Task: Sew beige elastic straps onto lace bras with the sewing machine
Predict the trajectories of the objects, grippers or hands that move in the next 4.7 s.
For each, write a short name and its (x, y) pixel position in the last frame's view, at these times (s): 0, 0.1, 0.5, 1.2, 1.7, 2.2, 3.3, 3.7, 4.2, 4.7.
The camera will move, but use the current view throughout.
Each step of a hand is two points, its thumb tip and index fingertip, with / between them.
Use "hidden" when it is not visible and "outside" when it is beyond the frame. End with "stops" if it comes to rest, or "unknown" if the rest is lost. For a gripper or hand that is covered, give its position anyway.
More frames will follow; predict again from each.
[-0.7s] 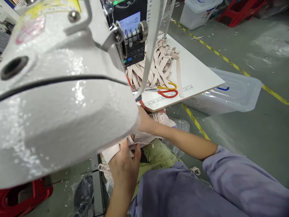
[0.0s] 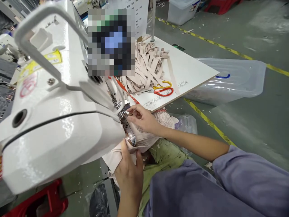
red and yellow scissors: (159, 89) (159, 89) (159, 89) (159, 89) (159, 89) (159, 89) (163, 103) (165, 161) (164, 161) (151, 168)
beige lace bra: (138, 142) (138, 141) (134, 145) (153, 171) (141, 162) (139, 160) (137, 159) (136, 157) (135, 164) (133, 164)
left hand: (137, 151)/(124, 137) (137, 150)/(124, 137) (138, 153)/(119, 141) (155, 189)/(154, 171) (139, 161)/(144, 169) (139, 163)/(143, 167) (132, 163)/(135, 167) (131, 161)/(135, 164) (130, 166)/(132, 174) (129, 165)/(133, 169)
right hand: (128, 118)/(127, 112) (129, 119)/(128, 113) (133, 131)/(131, 126) (153, 169)/(155, 173) (144, 158)/(139, 154) (142, 162)/(140, 160) (165, 108)/(164, 102) (170, 171)/(161, 159) (167, 168)/(159, 159) (155, 173)/(148, 161)

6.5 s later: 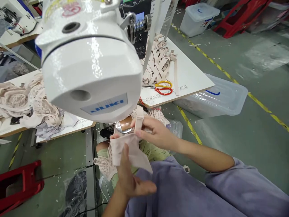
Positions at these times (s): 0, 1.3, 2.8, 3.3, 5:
beige lace bra: (131, 152) (131, 129) (136, 128) (136, 137) hidden
left hand: (154, 179)/(129, 142) (133, 138)/(124, 121) (137, 138)/(120, 121) (153, 151)/(137, 134) unknown
right hand: (135, 132)/(136, 134) (125, 106)/(124, 106) (138, 116)/(137, 116) (140, 129)/(142, 131) unknown

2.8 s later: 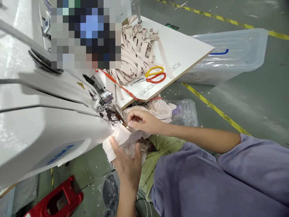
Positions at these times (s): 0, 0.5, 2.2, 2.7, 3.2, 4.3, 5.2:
beige lace bra: (127, 140) (132, 145) hidden (153, 121) (142, 132) (154, 134) (154, 134)
beige lace bra: (122, 171) (122, 171) (122, 171) (122, 171) (127, 168) (178, 150) (158, 157)
beige elastic strap: (165, 59) (165, 59) (165, 59) (165, 59) (165, 59) (162, 65) (153, 143)
left hand: (136, 145)/(111, 136) (157, 155)/(132, 144) unknown
right hand: (129, 124)/(129, 123) (135, 137)/(138, 137) unknown

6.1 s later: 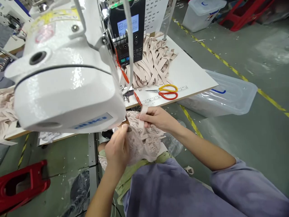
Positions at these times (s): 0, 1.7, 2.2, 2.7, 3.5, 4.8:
beige lace bra: (138, 146) (135, 157) (135, 155) (130, 150) (129, 149) (140, 141)
left hand: (127, 137)/(131, 128) (121, 132)/(126, 126) (122, 131)/(126, 126) (121, 136)/(126, 130) (119, 135)/(123, 130) (133, 136)/(128, 125)

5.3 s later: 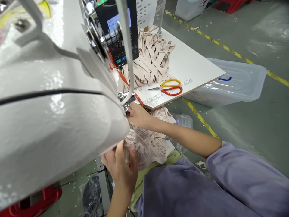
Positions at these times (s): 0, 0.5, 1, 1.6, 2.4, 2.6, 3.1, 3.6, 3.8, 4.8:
beige lace bra: (141, 149) (135, 153) (134, 157) (158, 169) (156, 150) (159, 157) (155, 170) (150, 179) (149, 189) (157, 174)
beige elastic strap: hidden hidden hidden (131, 120) (171, 128) (179, 130) (168, 147) (141, 162) (148, 154) (168, 148)
left hand: (131, 148)/(122, 137) (116, 143)/(120, 150) (118, 145)/(121, 151) (142, 154)/(149, 154) (119, 159)/(117, 159) (120, 156)/(118, 151) (147, 167)/(145, 166) (136, 173)/(141, 168) (139, 179)/(145, 178) (139, 169)/(140, 176)
right hand: (123, 115)/(120, 114) (123, 117)/(120, 116) (124, 116)/(122, 115) (130, 119)/(133, 119) unknown

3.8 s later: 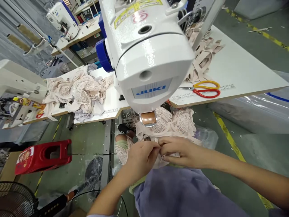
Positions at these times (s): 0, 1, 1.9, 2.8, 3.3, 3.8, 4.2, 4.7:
beige lace bra: (163, 158) (172, 151) (168, 146) (168, 144) (166, 141) (165, 130) (159, 129) (167, 128)
beige elastic strap: (168, 133) (189, 134) (159, 133) (162, 132) (160, 130) (153, 116) (153, 115) hidden
left hand: (155, 148)/(160, 150) (155, 143)/(156, 148) (154, 135)/(157, 133) (158, 136)/(161, 133) (157, 130)/(154, 135) (140, 126)/(150, 118) (137, 123)/(148, 119) (145, 124)/(149, 117)
right hand: (165, 156)/(165, 160) (163, 149)/(163, 153) (163, 133)/(158, 134) (167, 136)/(163, 138) (163, 128)/(160, 131) (156, 115)/(161, 119) (157, 118)/(152, 117) (160, 116)/(153, 110)

